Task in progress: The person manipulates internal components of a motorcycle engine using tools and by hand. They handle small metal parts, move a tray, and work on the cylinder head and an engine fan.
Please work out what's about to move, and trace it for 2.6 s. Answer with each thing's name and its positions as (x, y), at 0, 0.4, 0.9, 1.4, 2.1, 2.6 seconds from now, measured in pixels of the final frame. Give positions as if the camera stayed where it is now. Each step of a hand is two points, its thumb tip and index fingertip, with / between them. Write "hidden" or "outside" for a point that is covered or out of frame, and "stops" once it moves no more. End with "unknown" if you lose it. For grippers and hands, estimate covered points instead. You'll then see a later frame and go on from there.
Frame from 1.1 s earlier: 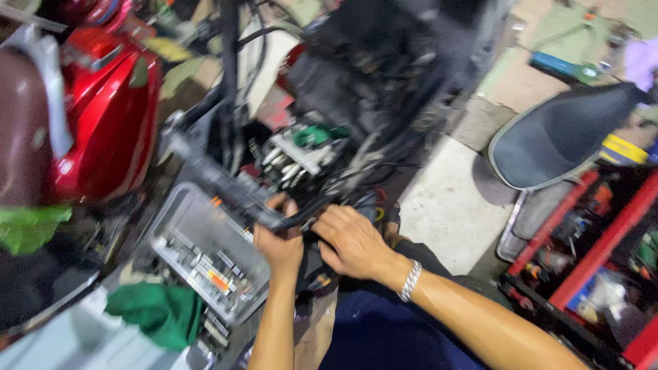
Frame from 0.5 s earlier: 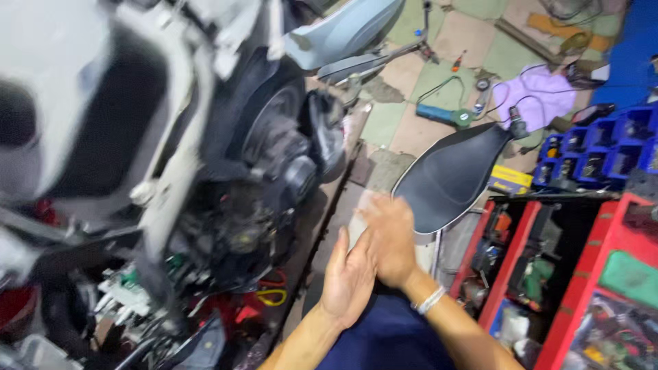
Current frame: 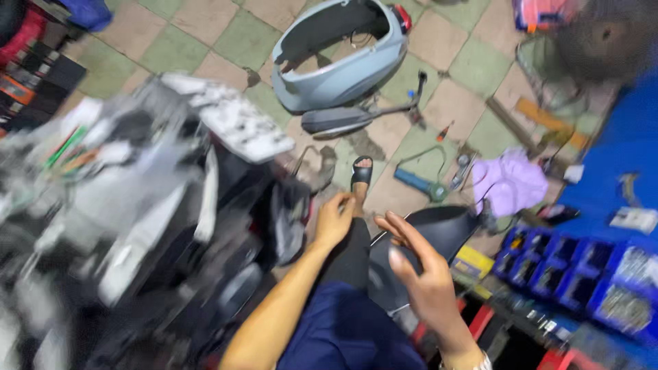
left hand: (352, 200)/(350, 197) (363, 133)/(362, 134) (271, 62)/(271, 62) (102, 174)/(101, 178) outside outside
right hand: (406, 251)/(387, 216) (359, 109)/(351, 102) (259, 59)/(255, 64) (115, 121)/(116, 127) outside outside

